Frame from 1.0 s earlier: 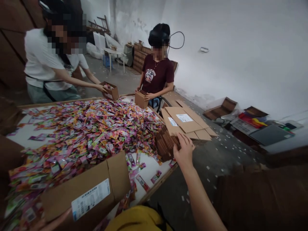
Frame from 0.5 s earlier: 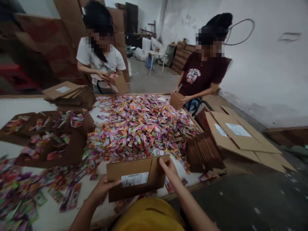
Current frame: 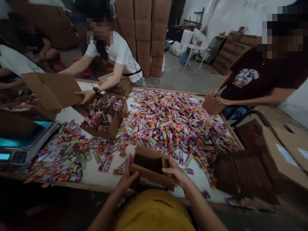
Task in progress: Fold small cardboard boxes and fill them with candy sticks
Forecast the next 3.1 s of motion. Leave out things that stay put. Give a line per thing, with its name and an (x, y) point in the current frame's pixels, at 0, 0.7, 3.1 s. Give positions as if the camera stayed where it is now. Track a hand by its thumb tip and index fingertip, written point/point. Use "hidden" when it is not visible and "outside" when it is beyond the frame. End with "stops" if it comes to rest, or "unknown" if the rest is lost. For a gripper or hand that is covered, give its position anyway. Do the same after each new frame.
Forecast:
small brown cardboard box with white label: (152, 169) (134, 172) (146, 144)
left hand: (138, 171)/(133, 157) (128, 169)/(125, 165) (141, 145)/(139, 144)
right hand: (165, 169)/(162, 159) (145, 176)/(142, 175) (165, 132)/(166, 134)

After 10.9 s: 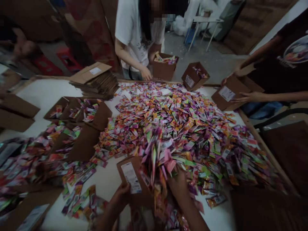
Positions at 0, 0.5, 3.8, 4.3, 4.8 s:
small brown cardboard box with white label: (135, 182) outside outside outside outside
left hand: (131, 184)/(135, 182) (91, 204)/(97, 172) outside unknown

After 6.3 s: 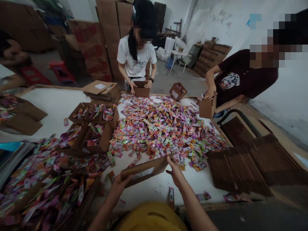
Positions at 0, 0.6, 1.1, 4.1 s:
small brown cardboard box with white label: (146, 170) (154, 176) (152, 192) hidden
right hand: (166, 157)/(166, 156) (161, 178)/(166, 166) (165, 190)/(164, 180) unknown

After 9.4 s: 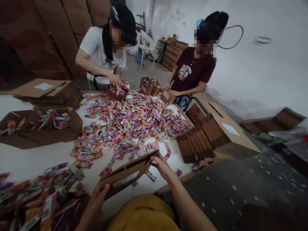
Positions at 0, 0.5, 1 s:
small brown cardboard box with white label: (128, 175) (130, 179) (129, 184)
right hand: (152, 158)/(150, 153) (140, 179)/(143, 167) (134, 179)/(133, 176)

